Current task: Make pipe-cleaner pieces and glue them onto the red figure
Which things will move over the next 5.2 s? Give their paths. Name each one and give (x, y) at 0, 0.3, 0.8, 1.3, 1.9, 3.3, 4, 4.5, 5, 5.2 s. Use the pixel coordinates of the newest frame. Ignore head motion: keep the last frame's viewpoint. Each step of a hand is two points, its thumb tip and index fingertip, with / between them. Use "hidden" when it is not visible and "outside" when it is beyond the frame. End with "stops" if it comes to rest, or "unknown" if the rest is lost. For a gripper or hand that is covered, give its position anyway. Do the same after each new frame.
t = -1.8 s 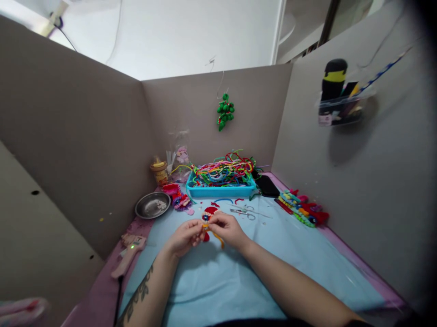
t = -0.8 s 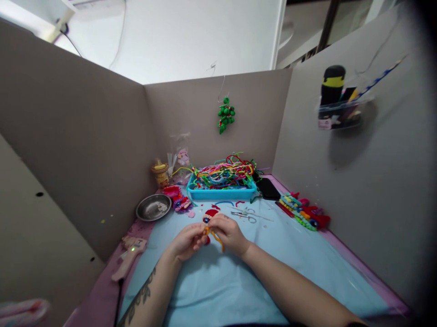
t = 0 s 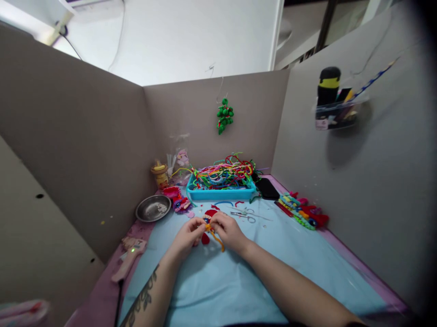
left hand: (207, 225)/(206, 227) (209, 227)/(208, 228) (208, 233)/(210, 228) (209, 226)/(209, 231) (212, 227)/(210, 232) (207, 224)/(206, 230) (208, 227)/(206, 233) (195, 218)/(197, 219) (193, 252)/(198, 237) (192, 250)/(198, 242)
right hand: (213, 224)/(211, 229) (214, 224)/(211, 228) (210, 222)/(213, 228) (213, 223)/(212, 226) (212, 223)/(212, 227) (214, 223)/(213, 228) (213, 225)/(212, 230) (218, 218)/(217, 222) (215, 225)/(215, 230) (212, 227)/(213, 233)

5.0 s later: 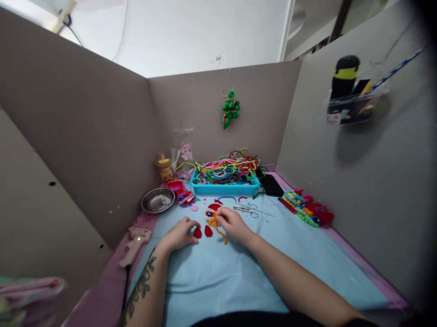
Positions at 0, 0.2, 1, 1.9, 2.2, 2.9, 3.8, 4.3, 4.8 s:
orange pipe cleaner loop: (212, 221) (210, 226) (206, 237) (207, 239) (207, 237) (207, 237) (209, 227) (217, 213) (216, 213)
red teardrop piece: (198, 233) (198, 234) (201, 235) (202, 237) hidden hidden (198, 226) (214, 211) (215, 214)
left hand: (196, 243)/(201, 229) (195, 241)/(200, 233) (208, 230)/(208, 231) (208, 232)/(207, 232) (208, 230)/(207, 229) (209, 235)/(205, 228) (207, 230)/(210, 221) (212, 212)/(212, 210) (216, 222)/(211, 211)
right hand: (218, 218)/(218, 222) (215, 220)/(215, 226) (210, 231)/(211, 236) (211, 231)/(211, 236) (211, 229)/(211, 234) (211, 230)/(209, 234) (213, 222)/(213, 225) (222, 208)/(222, 212) (221, 210)/(220, 213)

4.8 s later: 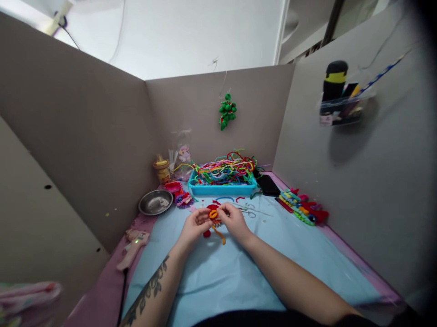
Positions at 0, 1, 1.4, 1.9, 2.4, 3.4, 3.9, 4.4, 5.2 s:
right hand: (219, 211)/(218, 214) (217, 214)/(216, 217) (218, 214)/(216, 218) (215, 214)/(216, 213) (216, 217)/(216, 217) (216, 219)/(216, 217) (217, 215)/(224, 211) (218, 213)/(229, 212) (216, 214)/(228, 216)

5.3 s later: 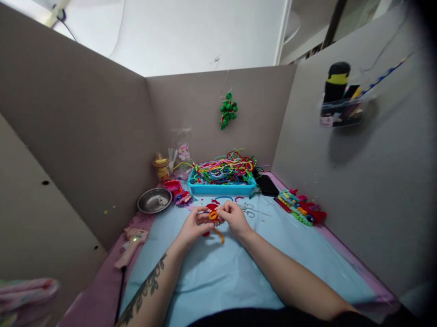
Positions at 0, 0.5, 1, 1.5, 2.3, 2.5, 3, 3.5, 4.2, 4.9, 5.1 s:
left hand: (215, 225)/(208, 211) (214, 223)/(207, 213) (212, 218)/(208, 212) (213, 220)/(208, 217) (213, 221)/(209, 219) (213, 221)/(210, 218) (211, 219)/(210, 217) (212, 221)/(206, 215) (208, 219)/(207, 215) stops
right hand: (218, 212)/(229, 214) (214, 216)/(226, 217) (216, 214)/(227, 216) (214, 213)/(221, 214) (215, 217)/(214, 221) (217, 216)/(215, 220) stops

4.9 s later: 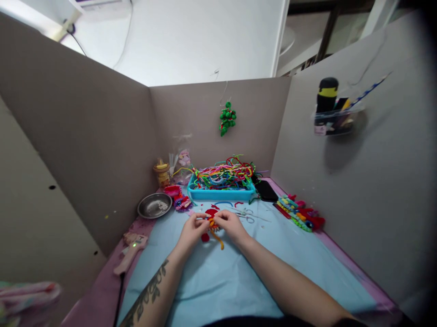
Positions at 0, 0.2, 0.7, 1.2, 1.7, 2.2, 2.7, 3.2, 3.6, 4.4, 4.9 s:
orange pipe cleaner loop: (212, 223) (210, 223) (211, 222) (209, 220) (211, 222) (209, 226) (207, 224) (208, 225) (209, 224) (204, 210) (206, 211)
red teardrop piece: (212, 222) (210, 222) (211, 221) (209, 220) (210, 222) hidden hidden hidden (209, 224) (204, 211) (207, 212)
left hand: (211, 222)/(207, 218) (209, 221)/(208, 219) (213, 227)/(207, 225) (210, 223)/(204, 222) (210, 223)/(207, 225) (209, 224)/(208, 223) (207, 220)/(205, 220) (208, 222)/(206, 220) (208, 224)/(208, 218) (204, 208)/(202, 202) (206, 209)/(206, 203)
right hand: (214, 219)/(215, 221) (215, 219)/(216, 222) (212, 223)/(214, 227) (210, 223)/(214, 227) (210, 229)/(215, 231) (209, 225)/(213, 226) (210, 227)/(206, 224) (211, 225)/(207, 224) (210, 226)/(213, 227) (227, 204)/(222, 207) (225, 205)/(221, 208)

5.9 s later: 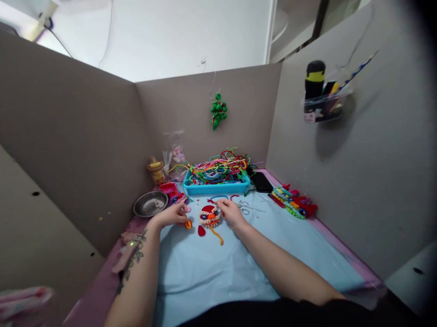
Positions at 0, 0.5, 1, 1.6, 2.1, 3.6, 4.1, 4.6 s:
orange pipe cleaner strip: (217, 234) (217, 234) (213, 231) (205, 217) (197, 211) (196, 209) (196, 214) (196, 214)
left hand: (187, 221)/(186, 214) (185, 221)/(184, 217) (195, 220)/(195, 223) (204, 217)/(207, 214) (191, 204)/(192, 204) (188, 203)/(187, 199) (190, 206)/(191, 205) (191, 208)/(191, 210)
right hand: (217, 202)/(216, 205) (215, 205)/(215, 210) (217, 234)/(218, 236) (203, 220)/(208, 224) (208, 216)/(206, 216) (209, 214)/(209, 218) (207, 216)/(208, 219) (205, 216)/(206, 216)

